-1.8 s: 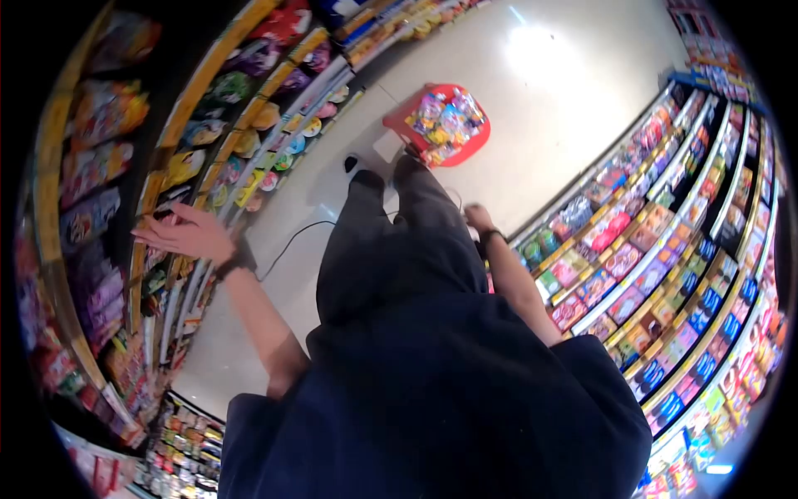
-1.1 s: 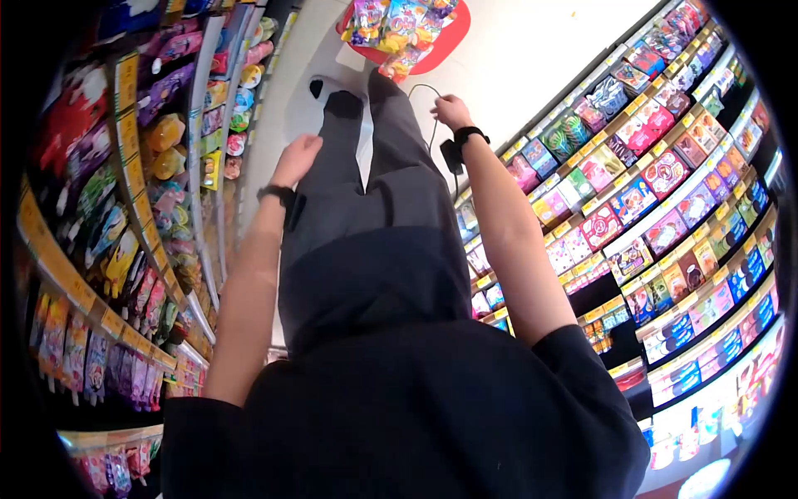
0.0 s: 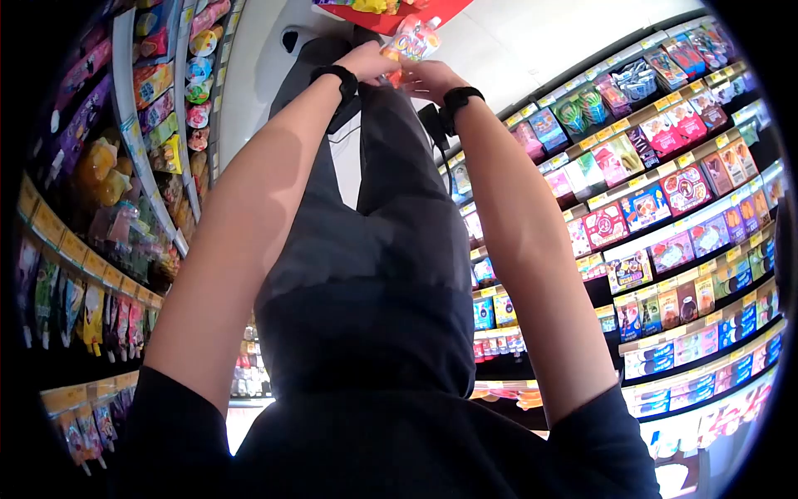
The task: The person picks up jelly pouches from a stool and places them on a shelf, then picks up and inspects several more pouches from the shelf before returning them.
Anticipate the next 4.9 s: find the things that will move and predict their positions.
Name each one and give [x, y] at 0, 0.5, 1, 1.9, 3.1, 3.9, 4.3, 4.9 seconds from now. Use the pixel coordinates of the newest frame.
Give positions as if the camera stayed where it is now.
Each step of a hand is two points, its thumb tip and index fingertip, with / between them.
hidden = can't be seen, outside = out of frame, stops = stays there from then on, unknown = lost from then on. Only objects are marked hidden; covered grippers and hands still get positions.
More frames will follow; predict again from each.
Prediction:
orange-red spouted jelly pouch: [409, 46] [410, 105] [302, 138] [228, 223] [172, 398] [193, 430] [190, 433] [187, 425]
left hand: [402, 66]/[382, 59] [401, 132]/[393, 118] [272, 129]/[274, 148] [199, 245]/[217, 233] [196, 404]/[175, 385] [224, 441]/[192, 434] [223, 444]/[192, 433] [219, 436]/[189, 422]
right hand: [398, 56]/[399, 73] [426, 63]/[424, 76] [321, 122]/[346, 113] [228, 211]/[244, 192] [174, 430]/[163, 422] [194, 460]/[190, 445] [188, 469]/[180, 449] [180, 451]/[172, 441]

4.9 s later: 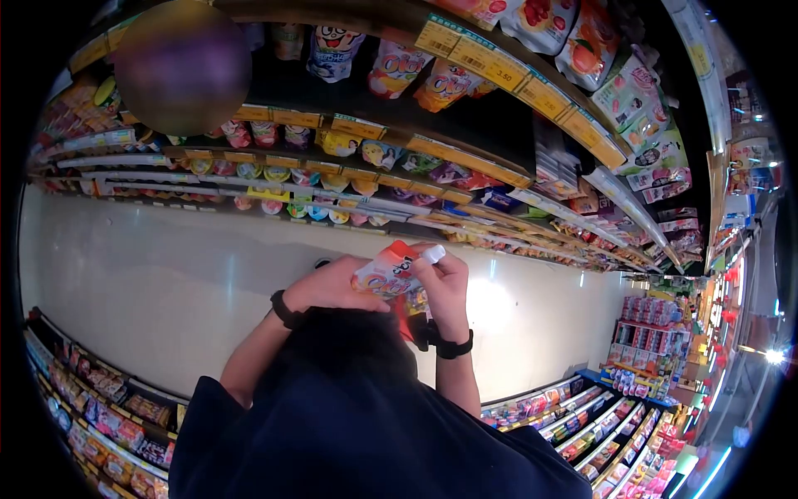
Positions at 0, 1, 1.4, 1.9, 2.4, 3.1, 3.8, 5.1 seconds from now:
left hand: [385, 310]/[395, 278] [383, 310]/[391, 273] [380, 295]/[384, 263] [380, 294]/[382, 264] [362, 280]/[372, 258] [383, 296]/[386, 270] [361, 278]/[375, 255] [378, 280]/[375, 255]
right hand: [412, 259]/[406, 249] [421, 256]/[414, 243] [447, 245]/[451, 220] [402, 263]/[406, 227] [388, 291]/[397, 241] [389, 299]/[395, 266] [394, 288]/[408, 245] [381, 284]/[394, 249]

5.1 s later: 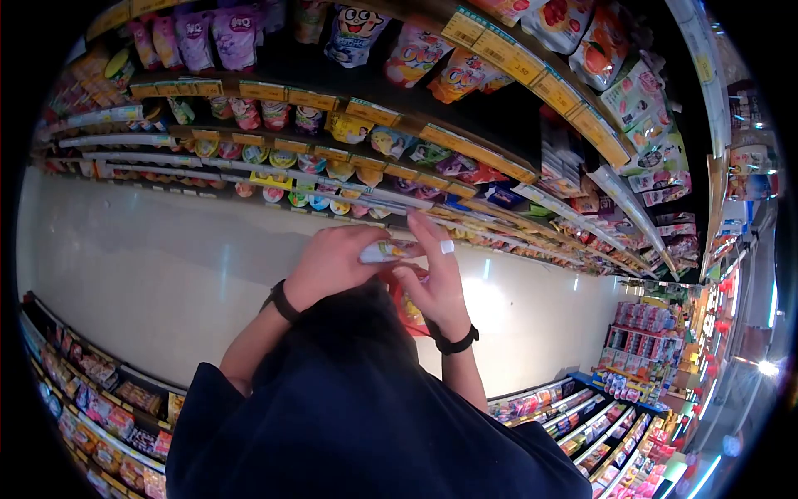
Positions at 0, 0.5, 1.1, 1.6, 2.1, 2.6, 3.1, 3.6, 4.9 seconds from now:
orange-red spouted jelly pouch: [395, 251] [389, 263] [368, 276] [371, 274] [377, 275] [382, 272] [372, 267] [374, 264] [380, 267]
left hand: [388, 263]/[385, 238] [391, 279]/[386, 256] [373, 299]/[378, 295] [377, 291]/[380, 288] [381, 293]/[386, 290] [386, 290]/[386, 292] [378, 284]/[380, 280] stops
right hand: [393, 265]/[407, 230] [409, 260]/[407, 252] [377, 301]/[363, 270] [383, 279]/[375, 252] [390, 278]/[385, 250] [395, 277]/[392, 247] [387, 284]/[375, 250] [392, 274]/[392, 228] [401, 269]/[417, 211]

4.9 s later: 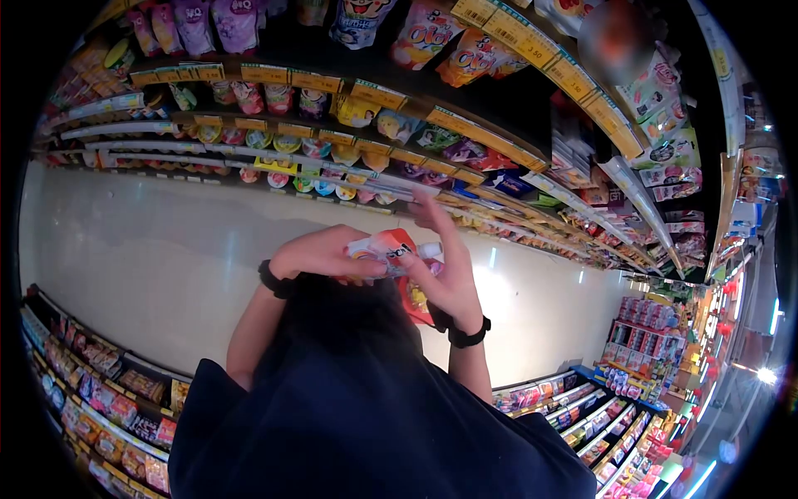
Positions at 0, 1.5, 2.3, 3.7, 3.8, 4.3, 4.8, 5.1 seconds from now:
orange-red spouted jelly pouch: [384, 253] [397, 257] [392, 244] [469, 192] [473, 193] [522, 173] [556, 137] [530, 112]
left hand: [381, 271]/[378, 267] [395, 280]/[403, 262] [403, 260]/[400, 255] [448, 198]/[451, 189] [446, 194]/[449, 190] [484, 195]/[495, 167] [455, 120]/[462, 101] [450, 120]/[459, 98]
right hand: [406, 256]/[423, 196] [460, 252]/[481, 197] [413, 247]/[403, 222] [507, 207]/[491, 208] [510, 205]/[495, 205] [487, 199]/[498, 175] [554, 141]/[555, 130] [537, 108]/[539, 97]

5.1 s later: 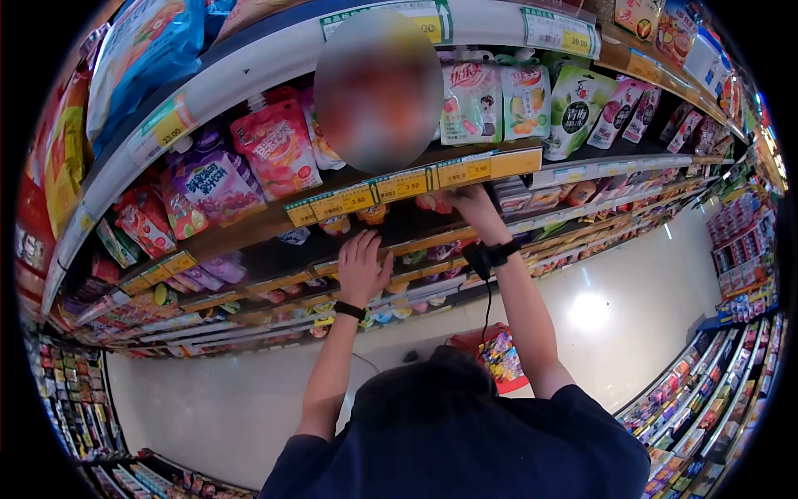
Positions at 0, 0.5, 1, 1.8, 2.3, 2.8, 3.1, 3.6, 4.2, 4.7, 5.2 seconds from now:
orange-red spouted jelly pouch: [436, 202] hidden hidden [415, 179] stops
orange-red spouted jelly pouch: hidden hidden hidden hidden [506, 375] [506, 375] [509, 374] [510, 380] [510, 394] [519, 414] [561, 358]
left hand: [387, 253]/[378, 237] [389, 253]/[379, 237] [388, 253]/[379, 236] [393, 251]/[382, 235] [400, 251]/[385, 236] [388, 248]/[365, 230] [387, 252]/[360, 231] [383, 250]/[355, 232] [404, 255]/[378, 233] [417, 268]/[406, 250] [477, 332]/[516, 338]
right hand: [439, 194]/[440, 179] [420, 187]/[415, 177] [412, 185]/[412, 171] [516, 262]/[514, 256] [490, 420]/[485, 422] [499, 388]/[497, 390] [504, 374]/[504, 377] [504, 380]/[503, 384] [505, 398]/[503, 401] [522, 414]/[519, 421] [573, 381]/[567, 369]

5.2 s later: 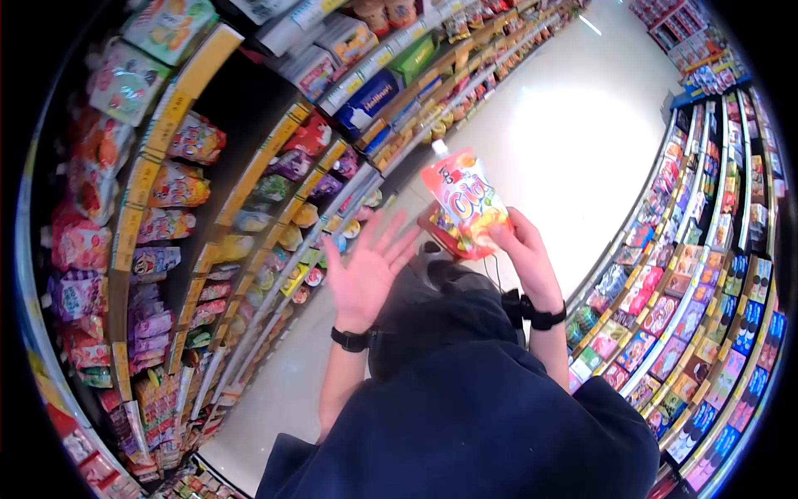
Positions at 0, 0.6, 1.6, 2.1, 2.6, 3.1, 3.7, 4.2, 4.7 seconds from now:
orange-red spouted jelly pouch: [465, 202] [422, 257] [467, 169] [332, 287] [325, 262] [357, 218] [306, 294] [352, 225] [344, 240]
left hand: [323, 235]/[384, 211] [415, 275]/[399, 238] [329, 301]/[345, 274] [321, 295]/[349, 260] [296, 344]/[308, 285] [303, 291]/[338, 264] [301, 304]/[313, 286] [288, 312]/[280, 273] [328, 287]/[351, 268]
right hand: [493, 227]/[484, 211] [459, 204]/[449, 196] [467, 154]/[436, 147] [368, 240]/[359, 209] [342, 274]/[325, 229] [360, 241]/[354, 201] [349, 255]/[340, 233] [342, 258]/[334, 243] [343, 250]/[326, 245]

